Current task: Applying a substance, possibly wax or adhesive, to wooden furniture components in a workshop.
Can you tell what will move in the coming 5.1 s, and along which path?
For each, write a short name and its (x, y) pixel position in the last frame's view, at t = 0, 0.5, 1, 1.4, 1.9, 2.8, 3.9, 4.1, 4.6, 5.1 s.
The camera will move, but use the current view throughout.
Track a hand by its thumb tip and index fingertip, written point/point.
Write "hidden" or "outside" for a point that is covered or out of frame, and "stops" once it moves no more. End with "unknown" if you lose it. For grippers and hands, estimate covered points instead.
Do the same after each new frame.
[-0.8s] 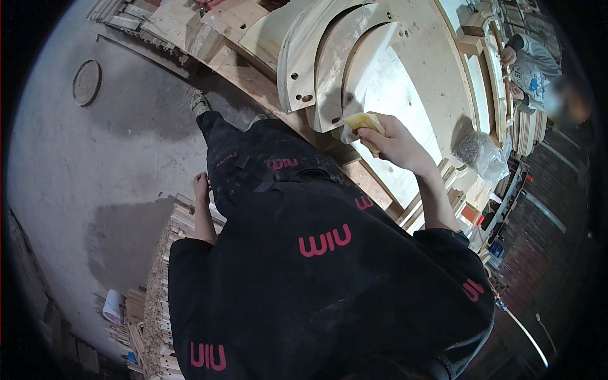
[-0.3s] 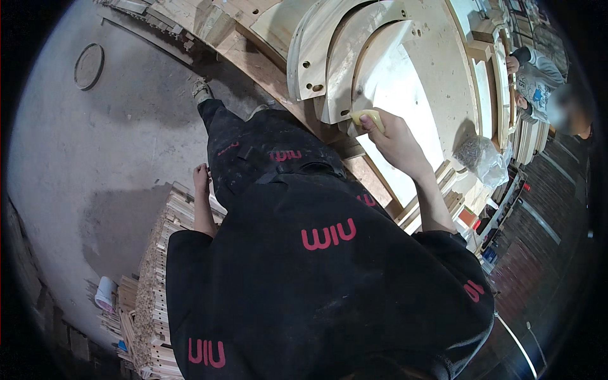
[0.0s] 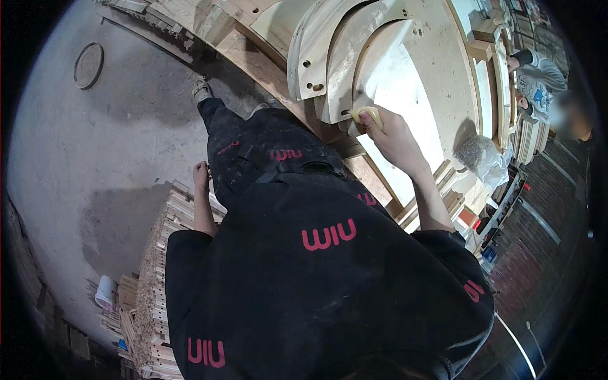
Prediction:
yellow wax block: (366, 117) (409, 123) (442, 157) (440, 149) (435, 151) (438, 152) (404, 117) (409, 122) (419, 130) (419, 130)
curved wooden piece with holes: (341, 52) (341, 52) (338, 39) (333, 16) (316, 8) outside hidden hidden hidden hidden
curved wooden piece with holes: (370, 63) (370, 63) (370, 63) (370, 63) (370, 63) (372, 54) (336, 3) (332, 2) (334, 1) outside
left hand: (203, 160)/(205, 160) (214, 43)/(220, 45) (362, 35)/(364, 6) (352, 26)/(362, 1) (332, 12)/outside (371, 52)/(381, 19) (333, 4)/outside (334, 2)/outside (333, 4)/outside (331, 6)/outside
right hand: (361, 112)/(367, 123) (415, 105)/(386, 116) (429, 139)/(408, 128) (422, 125)/(405, 117) (418, 126)/(401, 117) (421, 130)/(406, 112) (383, 107)/(397, 104) (388, 114)/(410, 103) (401, 113)/(427, 102) (399, 113)/(424, 101)

